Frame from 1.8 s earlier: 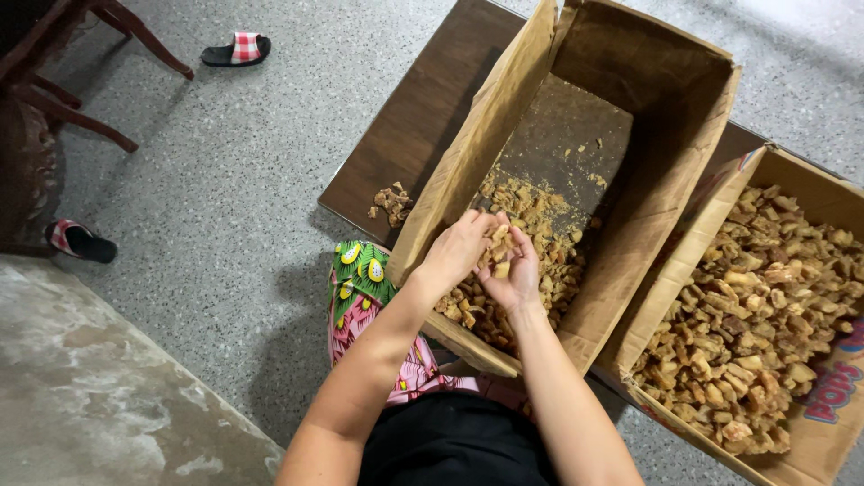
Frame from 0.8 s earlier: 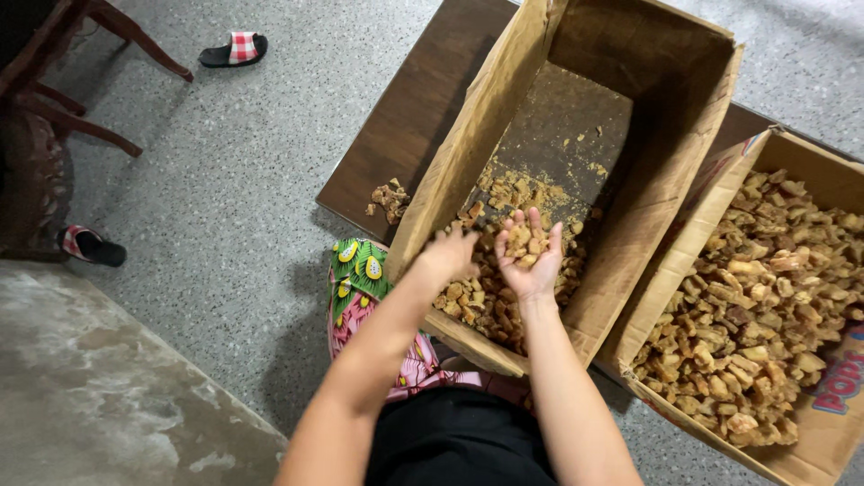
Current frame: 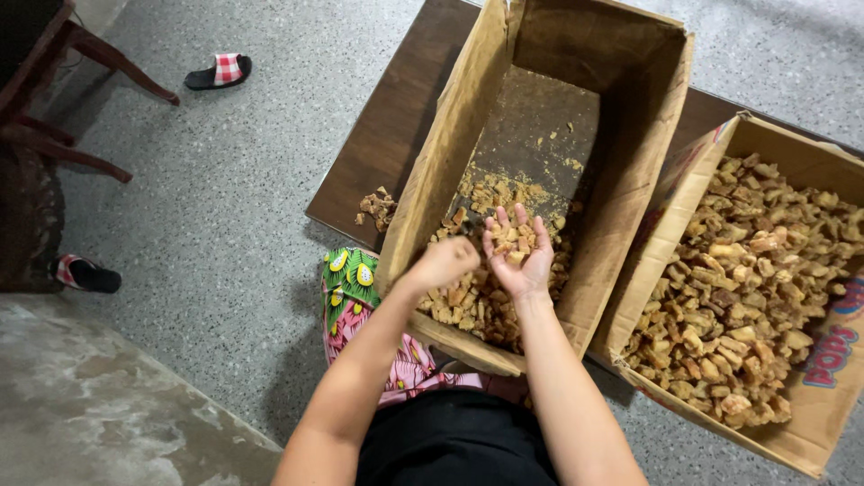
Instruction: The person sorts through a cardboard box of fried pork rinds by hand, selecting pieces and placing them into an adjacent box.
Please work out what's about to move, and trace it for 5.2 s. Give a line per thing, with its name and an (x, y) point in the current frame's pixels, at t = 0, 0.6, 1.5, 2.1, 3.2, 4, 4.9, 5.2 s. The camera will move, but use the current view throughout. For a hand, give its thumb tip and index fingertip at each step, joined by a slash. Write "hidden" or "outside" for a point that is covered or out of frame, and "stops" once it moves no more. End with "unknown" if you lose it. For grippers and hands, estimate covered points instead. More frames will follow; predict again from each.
handful of fried pork rinds: (513, 239) (543, 270) (535, 254) (525, 257) (542, 253) (542, 257) hidden hidden
left hand: (472, 264)/(470, 261) (456, 202)/(463, 216) (497, 218)/(507, 224) (507, 231)/(523, 227) (548, 222)/(554, 206) (482, 225)/(483, 210) (495, 233)/(500, 217) (502, 235)/(507, 219)
right hand: (538, 219)/(519, 208) (583, 249)/(553, 243) (574, 236)/(542, 211) (558, 231)/(527, 219) (585, 238)/(552, 217) (574, 242)/(556, 227) (788, 207)/outside (692, 239)/(731, 216)

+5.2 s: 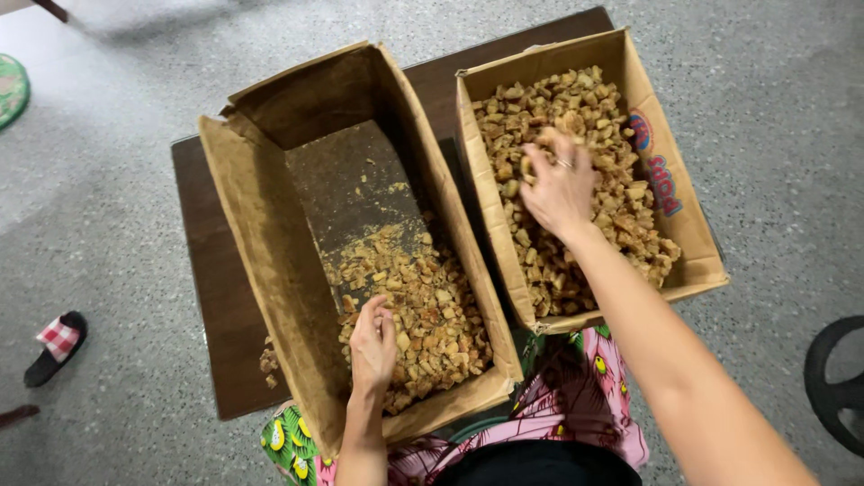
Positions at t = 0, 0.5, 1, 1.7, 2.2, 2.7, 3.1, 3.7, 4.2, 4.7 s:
handful of fried pork rinds: hidden hidden hidden hidden hidden hidden hidden hidden (383, 327) (414, 307)
left hand: (386, 314)/(381, 296) (389, 315)/(382, 297) (387, 316)/(382, 299) (386, 318)/(385, 301) (388, 322)/(385, 302) (385, 317)/(382, 299) (423, 296)/(411, 276) (414, 350)/(397, 316) (365, 315)/(386, 310) (394, 308)/(396, 292)
right hand: (524, 187)/(532, 150) (500, 150)/(503, 121) (600, 210)/(612, 165) (518, 232)/(505, 209) (502, 139)/(511, 106) (533, 205)/(545, 155) (490, 241)/(486, 242) (449, 269)/(443, 265) (438, 267)/(419, 271) (436, 268)/(407, 284)

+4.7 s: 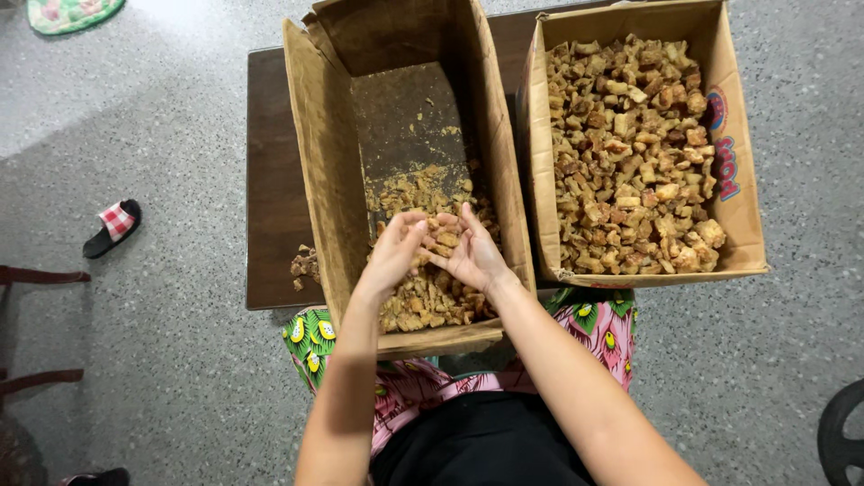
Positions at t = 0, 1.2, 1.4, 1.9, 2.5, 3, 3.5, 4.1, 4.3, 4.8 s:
handful of fried pork rinds: (440, 236) (447, 243) (463, 227) (477, 229) (468, 230) (455, 240) (458, 238) (451, 235) (454, 232) (444, 244)
left hand: (422, 230)/(427, 218) (435, 217)/(435, 186) (405, 229)/(407, 207) (483, 314)/(483, 300) (406, 300)/(410, 282) (388, 249)/(401, 222) (457, 235)/(456, 218) (424, 229)/(418, 209) (391, 217)/(400, 204) (413, 233)/(418, 221)
right hand: (469, 204)/(438, 214) (479, 200)/(431, 205) (480, 195)/(453, 198) (495, 201)/(477, 201) (488, 201)/(467, 201) (479, 201)/(445, 204) (480, 201)/(437, 208) (471, 205)/(438, 201) (474, 204)/(445, 200) (450, 211)/(428, 219)

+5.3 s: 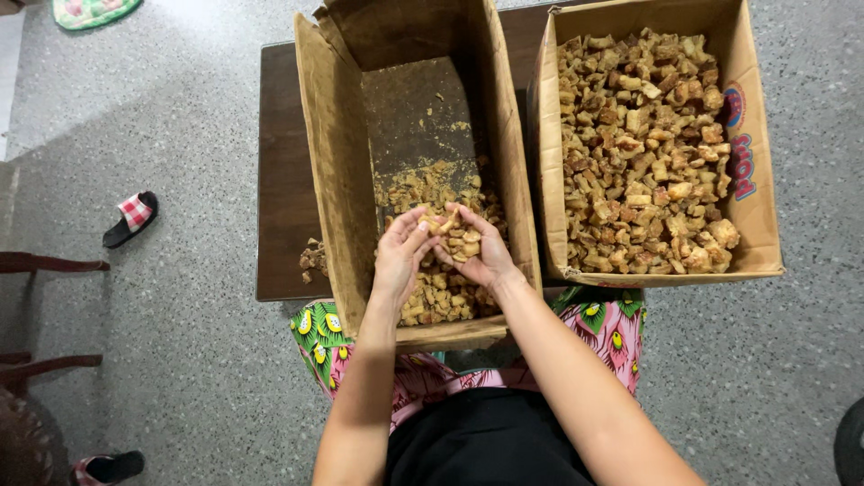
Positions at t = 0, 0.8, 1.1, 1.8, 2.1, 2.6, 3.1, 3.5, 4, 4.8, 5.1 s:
handful of fried pork rinds: (456, 235) (458, 238) (459, 234) (625, 181) hidden hidden hidden hidden hidden hidden hidden
handful of fried pork rinds: hidden hidden hidden hidden hidden hidden hidden hidden (425, 258) (440, 252) (444, 250)
left hand: (423, 224)/(426, 209) (440, 217)/(442, 187) (400, 218)/(403, 201) (399, 272)/(391, 252) (430, 294)/(398, 263) (429, 328)/(414, 276) (421, 323)/(417, 273) (419, 304)/(418, 273) (416, 253)/(425, 239) (412, 237)/(422, 234) (418, 241)/(426, 224)
right hand: (465, 206)/(449, 205) (468, 208)/(444, 207) (474, 207)/(452, 205) (630, 159)/(639, 143) (637, 162)/(661, 136) (475, 226)/(475, 216) (468, 231)/(468, 223) (468, 230)/(465, 223) (464, 228)/(460, 227) (454, 230)/(445, 224) (458, 224)/(441, 224)

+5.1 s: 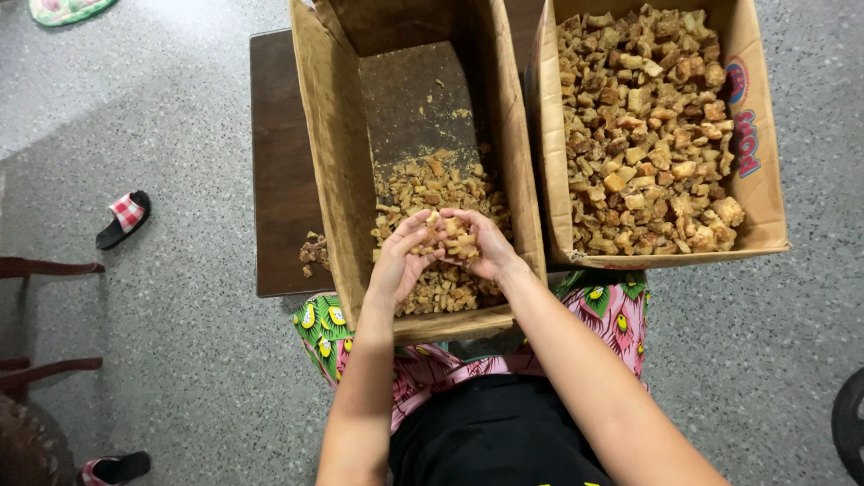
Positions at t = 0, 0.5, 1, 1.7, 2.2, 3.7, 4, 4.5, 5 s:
handful of fried pork rinds: (447, 238) (443, 231) (429, 226) (423, 227) (432, 227) (461, 233) (457, 225) (463, 231) (471, 224)
left hand: (420, 230)/(428, 212) (452, 245)/(442, 220) (391, 215)/(408, 207) (382, 216)/(403, 208) (391, 215)/(409, 208) (468, 249)/(456, 204) (448, 219)/(451, 191) (430, 209)/(432, 188) (455, 238)/(451, 219)
right hand: (461, 210)/(444, 211) (486, 190)/(441, 191) (483, 192)/(438, 195) (454, 216)/(435, 200) (465, 206)/(434, 205) (487, 186)/(441, 195) (487, 190)/(446, 193) (484, 194)/(447, 192) (487, 194)/(455, 191)

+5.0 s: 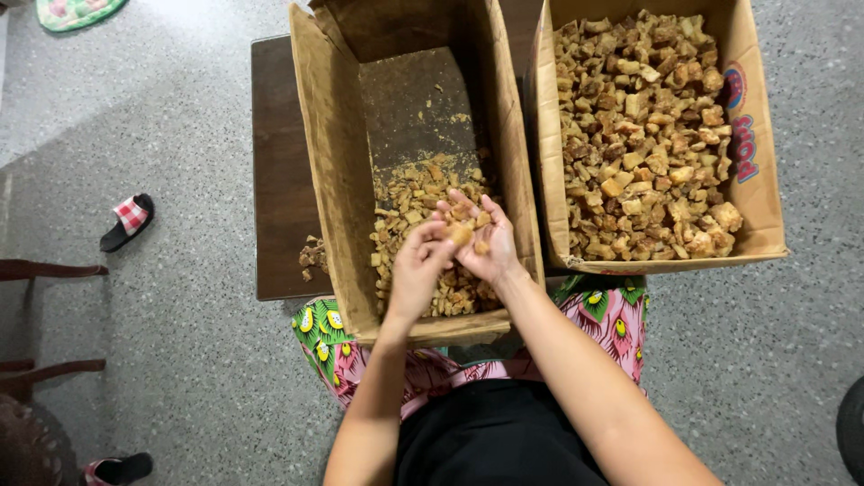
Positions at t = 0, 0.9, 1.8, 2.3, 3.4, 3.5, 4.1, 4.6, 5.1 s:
handful of fried pork rinds: (468, 227) (454, 248) (449, 248) (447, 248) (459, 237) (457, 239) (455, 238) (451, 254) (448, 261)
left hand: (452, 241)/(448, 222) (431, 239)/(428, 224) (425, 236)/(417, 221) (407, 226)/(420, 222) (444, 244)/(439, 228) (441, 251)/(445, 229) (402, 229)/(418, 213) (432, 247)/(421, 211) (426, 235)/(421, 233)
right hand: (484, 196)/(452, 194) (447, 223)/(435, 217) (439, 227)/(428, 220) (440, 234)/(432, 224) (468, 202)/(440, 211) (460, 207)/(441, 210) (462, 209)/(451, 206) (442, 225)/(431, 230) (437, 234)/(431, 231)

